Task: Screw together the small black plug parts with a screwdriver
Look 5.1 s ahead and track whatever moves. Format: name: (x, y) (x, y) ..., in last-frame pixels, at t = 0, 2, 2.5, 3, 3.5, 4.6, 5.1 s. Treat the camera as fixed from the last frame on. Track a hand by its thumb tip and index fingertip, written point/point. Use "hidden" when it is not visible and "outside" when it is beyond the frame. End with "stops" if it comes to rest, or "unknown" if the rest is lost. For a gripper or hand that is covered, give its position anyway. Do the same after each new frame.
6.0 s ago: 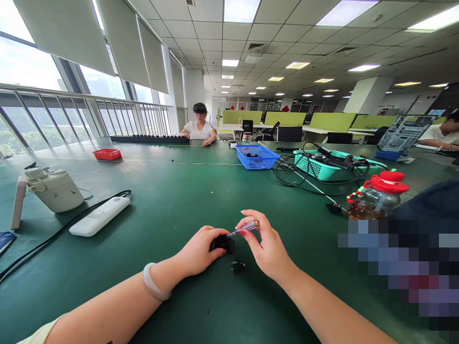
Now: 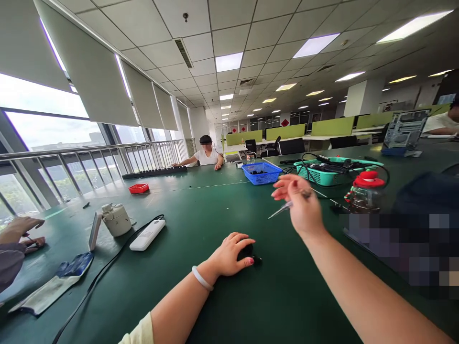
black plug housing: (246, 252) hidden (149, 252) (139, 269) stops
small black plug insert with metal pins: (257, 260) hidden hidden (134, 245) (138, 245) hidden hidden

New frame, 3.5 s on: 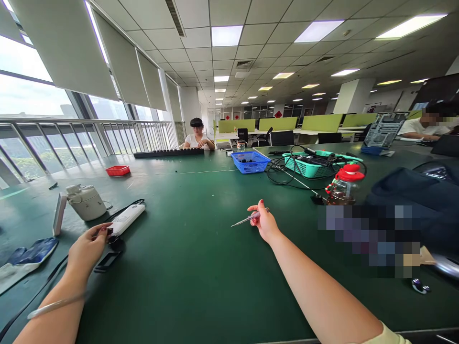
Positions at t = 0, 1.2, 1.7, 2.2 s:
left hand: (118, 225)/(122, 223) (123, 232)/(130, 229) unknown

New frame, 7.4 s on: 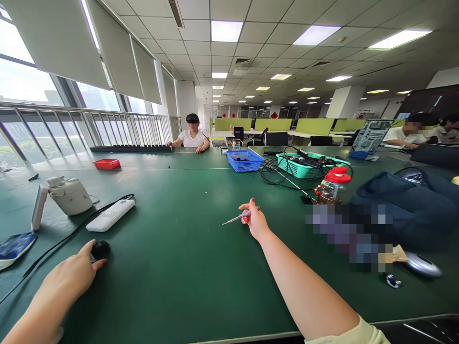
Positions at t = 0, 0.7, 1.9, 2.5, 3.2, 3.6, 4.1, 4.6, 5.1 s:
slim screwdriver with clear handle: (240, 216) (241, 216) (240, 207) (238, 217) (232, 227) (223, 246) (216, 253) (231, 228) (229, 232)
black plug housing: (99, 252) (106, 240) (183, 221) (215, 226) stops
small black plug insert with metal pins: (103, 247) hidden hidden (219, 226) stops
left hand: (117, 247)/(104, 237) (123, 236)/(133, 219) (196, 224)/(200, 215) (229, 229)/(230, 218) stops
right hand: (263, 195)/(251, 206) (263, 194)/(251, 206) (254, 198)/(250, 204) (241, 205)/(244, 219) (232, 219)/(238, 229) (217, 243)/(229, 244) (212, 247)/(224, 249) (229, 217)/(238, 231) (226, 225)/(234, 236)

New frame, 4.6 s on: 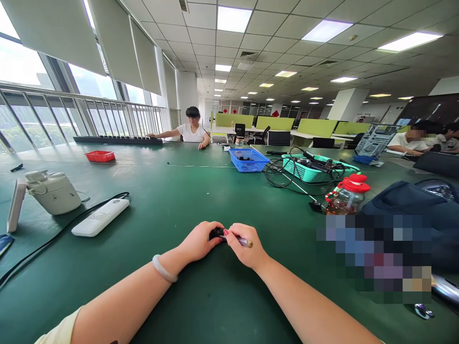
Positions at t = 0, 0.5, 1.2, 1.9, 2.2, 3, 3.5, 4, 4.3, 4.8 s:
slim screwdriver with clear handle: (237, 240) (235, 245) (228, 256) (230, 256) (231, 257) (239, 244) (246, 229) stops
right hand: (236, 228)/(246, 243) (231, 236)/(240, 249) (223, 248)/(233, 253) (224, 247)/(233, 253) (225, 247)/(234, 254) (237, 235)/(243, 246) (251, 214)/(252, 233) (251, 212)/(254, 229) (256, 208)/(254, 227) (253, 208)/(251, 226)

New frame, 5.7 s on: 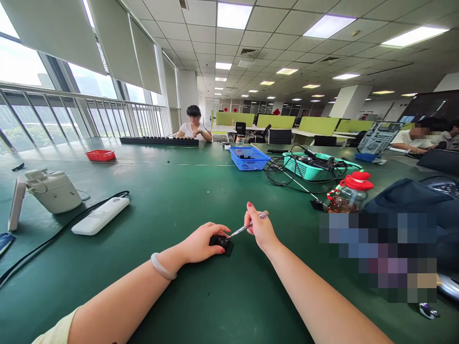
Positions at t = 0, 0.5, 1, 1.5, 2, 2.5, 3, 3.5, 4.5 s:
slim screwdriver with clear handle: (248, 226) (249, 228) (249, 226) (250, 226) (248, 224) (247, 224) (248, 224) (241, 235) (235, 221)
small black plug insert with metal pins: (225, 242) (227, 243) (227, 243) (228, 243) (226, 241) (226, 239) (227, 241) (227, 258) (231, 255)
right hand: (258, 199)/(257, 223) (251, 204)/(257, 229) (260, 198)/(261, 222) (261, 199)/(263, 220) (263, 200)/(259, 218) (260, 203)/(257, 218) (262, 203)/(259, 218) (252, 204)/(252, 229) (241, 218)/(243, 219)

